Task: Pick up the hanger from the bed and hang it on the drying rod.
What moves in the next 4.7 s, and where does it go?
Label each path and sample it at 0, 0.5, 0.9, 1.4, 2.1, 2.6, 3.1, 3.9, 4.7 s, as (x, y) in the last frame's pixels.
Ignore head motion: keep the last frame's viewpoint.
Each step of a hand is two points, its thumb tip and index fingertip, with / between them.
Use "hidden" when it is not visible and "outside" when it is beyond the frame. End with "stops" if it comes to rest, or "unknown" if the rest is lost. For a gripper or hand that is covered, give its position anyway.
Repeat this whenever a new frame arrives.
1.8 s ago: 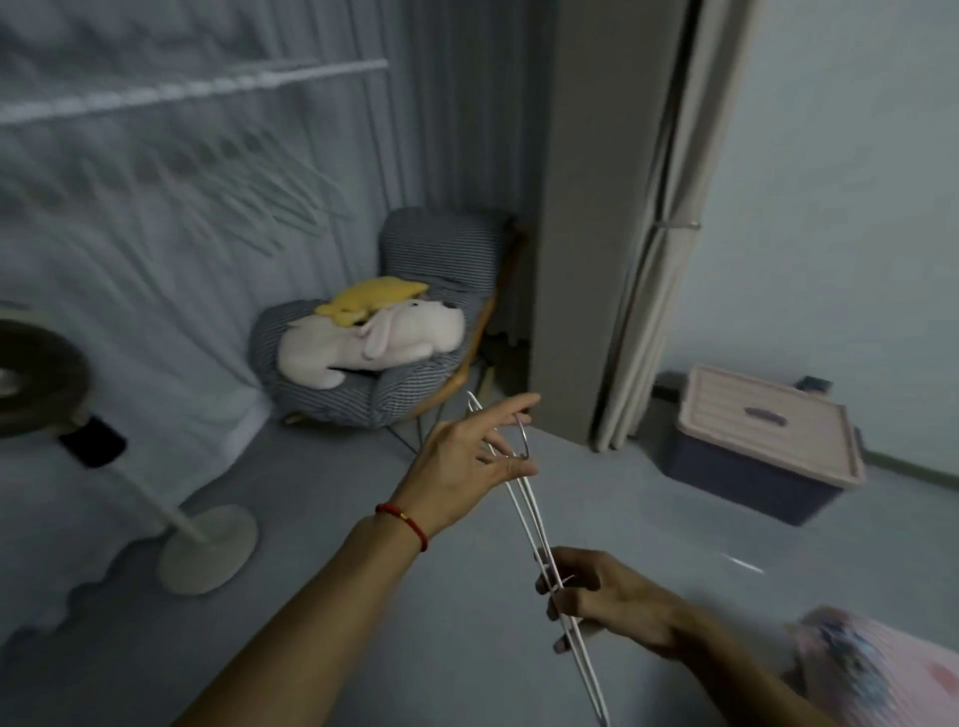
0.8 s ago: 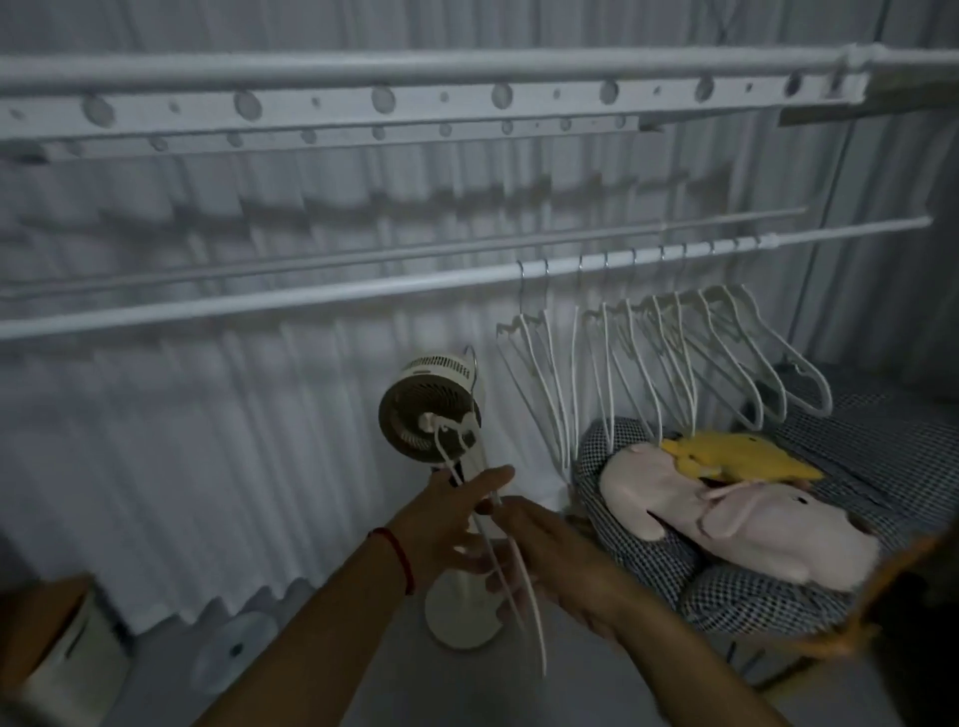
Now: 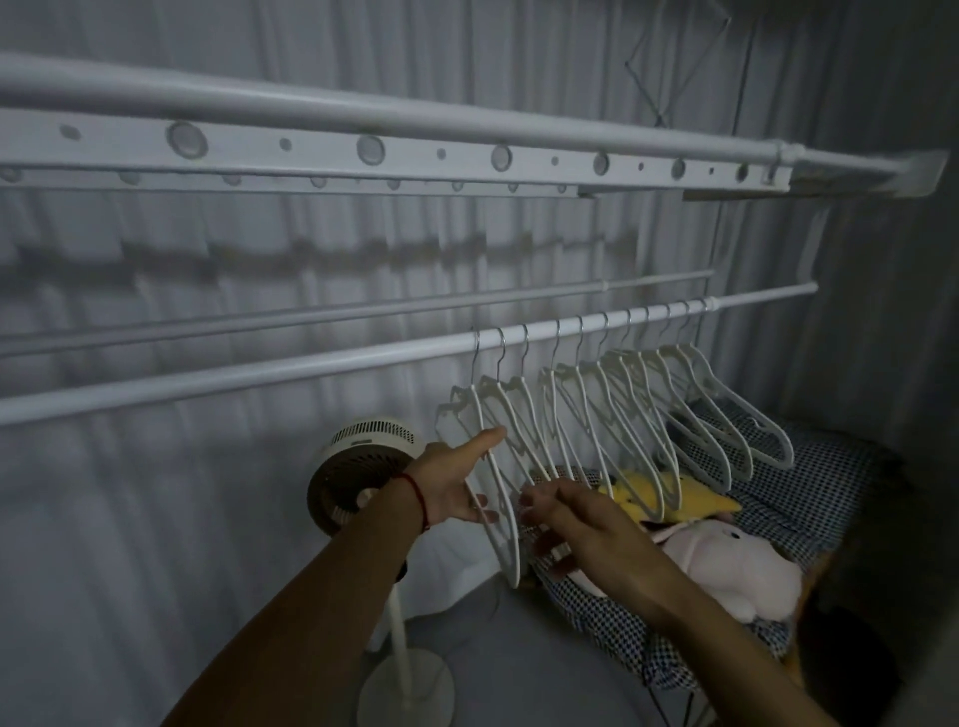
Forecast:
left hand: (515, 429)/(486, 450) (502, 430)/(458, 450) (660, 661)/(654, 606) unknown
right hand: (539, 493)/(521, 502) (567, 534)/(554, 548) outside unknown

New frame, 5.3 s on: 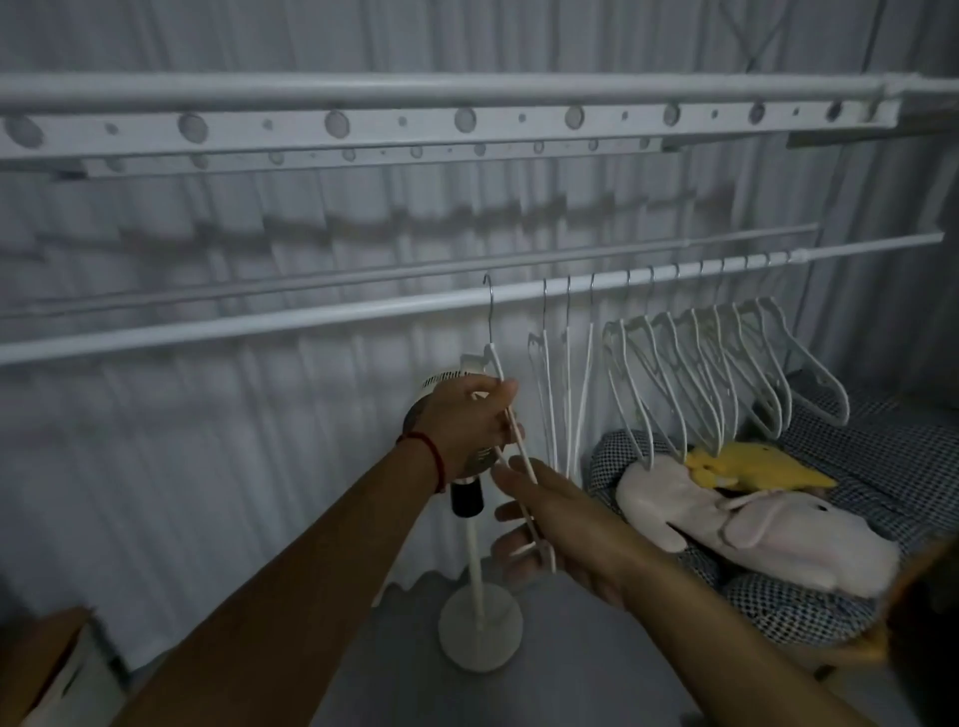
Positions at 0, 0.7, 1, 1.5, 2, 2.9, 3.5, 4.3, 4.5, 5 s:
white plastic hanger: (512, 442) (520, 412) (531, 414) (534, 386) stops
left hand: (515, 387)/(513, 398) (445, 325)/(451, 293) (450, 325)/(453, 291) (628, 512)/(655, 484) unknown
right hand: (492, 460)/(491, 463) (509, 384)/(498, 397) (494, 410)/(509, 426) (662, 597)/(654, 588) unknown

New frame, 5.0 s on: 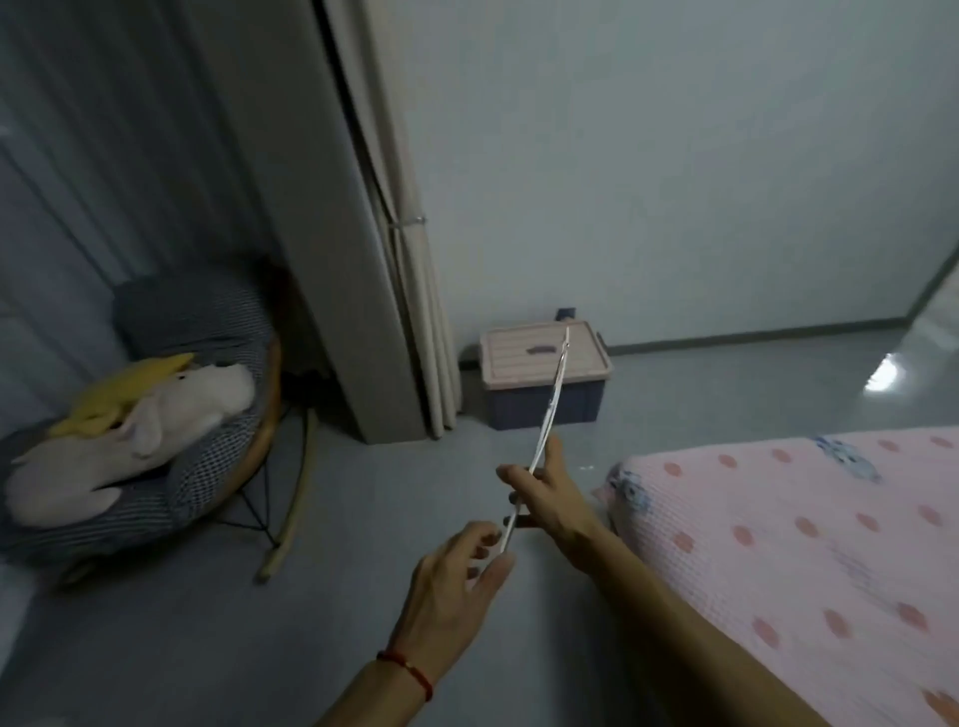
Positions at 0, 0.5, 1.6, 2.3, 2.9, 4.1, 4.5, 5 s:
white plastic hanger: (542, 435) (176, 568) outside outside outside stops
left hand: (508, 546)/(505, 539) (169, 465)/(134, 403) outside outside outside outside outside outside
right hand: (498, 471)/(526, 432) (212, 586)/(215, 497) outside outside outside outside outside outside

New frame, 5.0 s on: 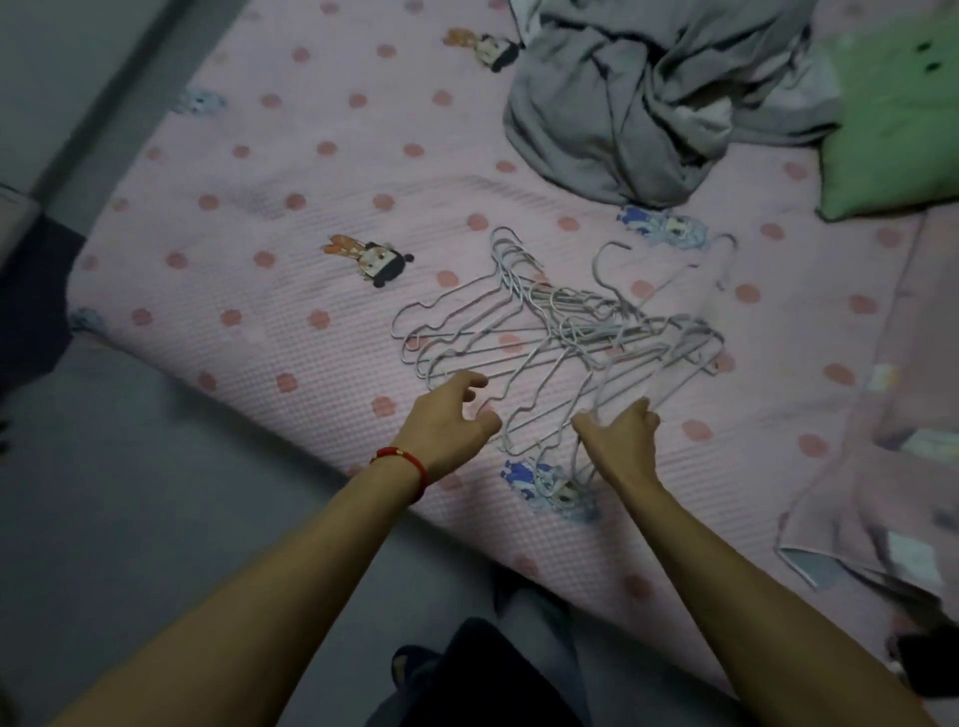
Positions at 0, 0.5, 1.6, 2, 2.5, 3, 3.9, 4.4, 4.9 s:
metal wire hanger: (652, 348) outside hidden hidden hidden hidden hidden hidden hidden
metal wire hanger: hidden hidden hidden hidden hidden hidden hidden (557, 456) (622, 404)
left hand: (498, 413)/(487, 380) (19, 522)/(33, 525) unknown
right hand: (574, 415)/(644, 401) (74, 570)/(127, 579) unknown

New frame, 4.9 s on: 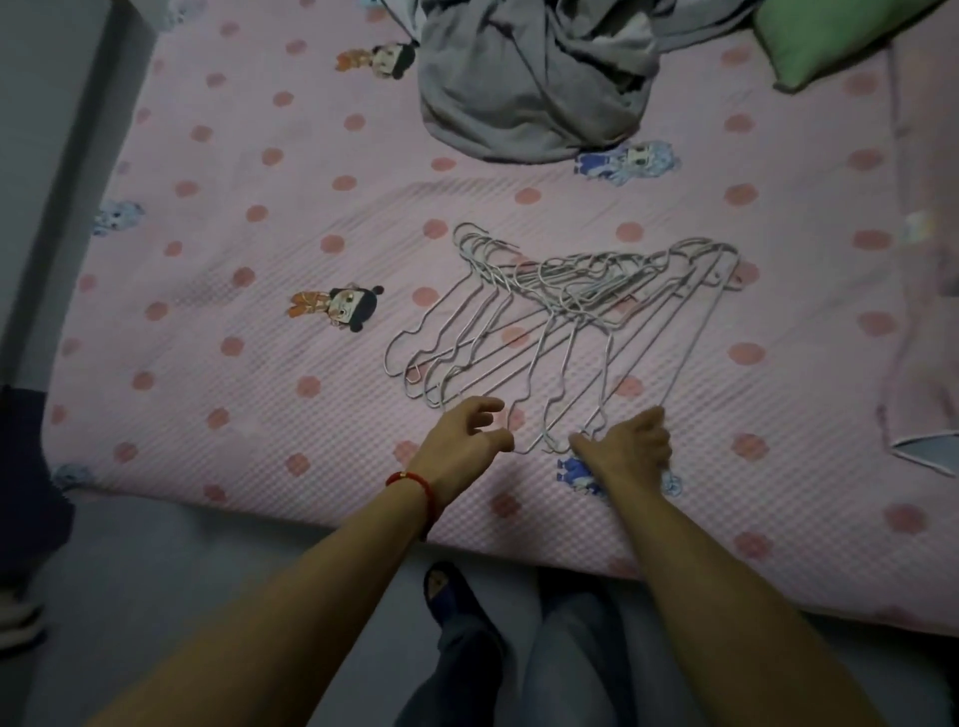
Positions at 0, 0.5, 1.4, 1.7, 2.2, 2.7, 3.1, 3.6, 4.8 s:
metal wire hanger: (659, 352) (649, 325) hidden hidden hidden hidden hidden hidden hidden
left hand: (508, 438)/(505, 403) (481, 434)/(477, 401) outside unknown
right hand: (570, 434)/(665, 414) (583, 428)/(665, 399) outside unknown

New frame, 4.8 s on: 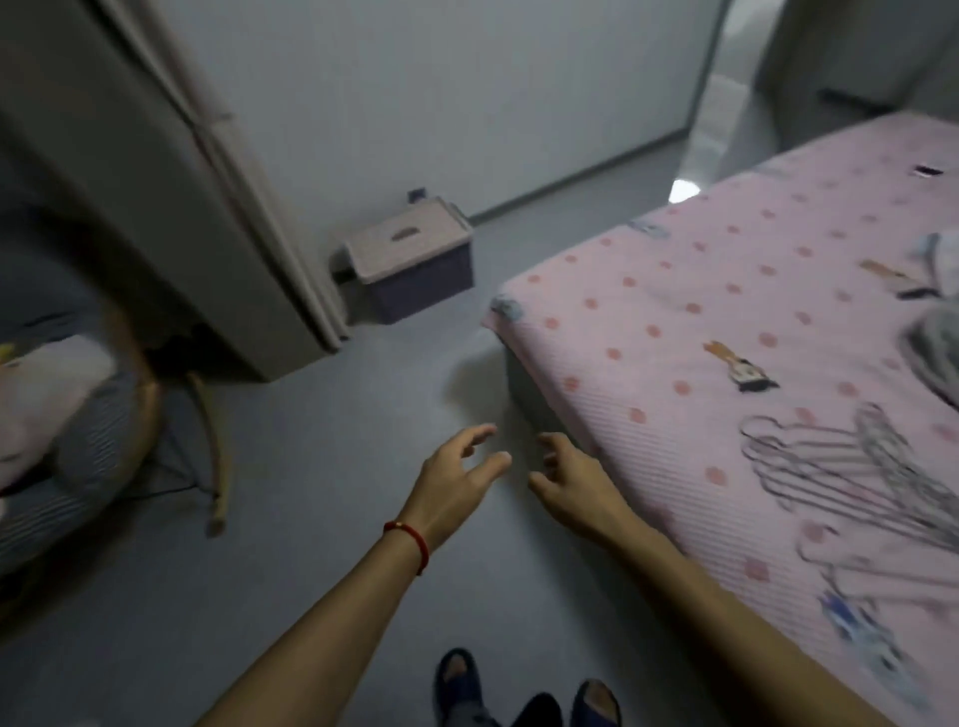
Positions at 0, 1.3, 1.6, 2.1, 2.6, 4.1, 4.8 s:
metal wire hanger: hidden outside outside (784, 356) (267, 583) hidden hidden
left hand: (506, 456)/(497, 426) (842, 509)/(838, 479) (867, 501)/(857, 475) (805, 380)/(735, 396) (299, 530)/(315, 565) unknown
right hand: (527, 478)/(540, 438) (841, 554)/(947, 617) (901, 578)/outside (806, 443)/(795, 403) (400, 556)/(371, 541) unknown

